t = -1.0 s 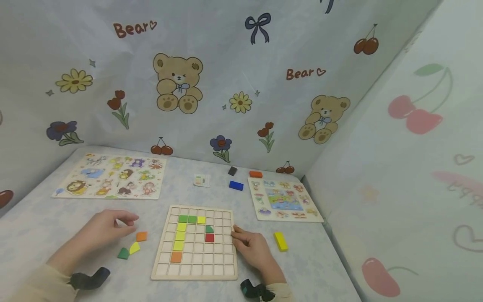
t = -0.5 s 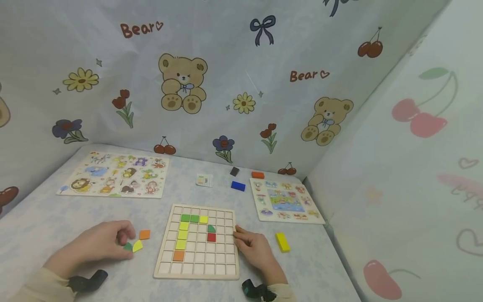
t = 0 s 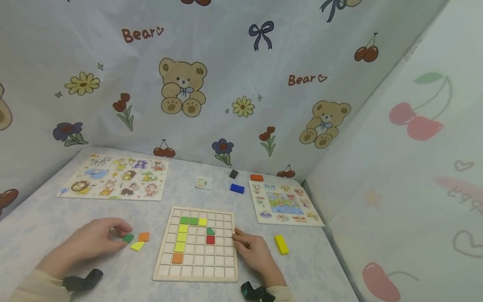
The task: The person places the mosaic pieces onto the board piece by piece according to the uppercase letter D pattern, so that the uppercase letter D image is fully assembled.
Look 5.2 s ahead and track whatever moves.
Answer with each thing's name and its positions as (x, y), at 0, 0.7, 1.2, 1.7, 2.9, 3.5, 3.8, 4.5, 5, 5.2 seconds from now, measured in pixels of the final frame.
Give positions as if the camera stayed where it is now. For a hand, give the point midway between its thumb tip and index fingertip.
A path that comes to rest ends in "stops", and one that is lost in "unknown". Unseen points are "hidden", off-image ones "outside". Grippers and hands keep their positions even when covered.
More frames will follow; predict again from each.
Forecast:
green quarter-circle mosaic piece: (128, 238) (195, 248) (210, 252) stops
orange square mosaic piece: (143, 237) (143, 237) (143, 237) (143, 237) (143, 237) (144, 236) (145, 236) (183, 253) (189, 259) (190, 258)
left hand: (131, 241) (198, 253) (213, 258) (213, 253) (147, 236) (147, 243) (151, 239) (187, 257) (193, 264) (194, 265)

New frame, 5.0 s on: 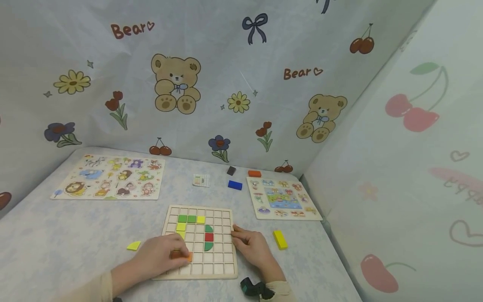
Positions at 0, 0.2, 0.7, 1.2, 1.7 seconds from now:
yellow quarter-circle mosaic piece: (134, 246) (134, 246) (135, 244) (137, 243) (146, 237)
left hand: (192, 263) (192, 263) (161, 231) (140, 248) (150, 237)

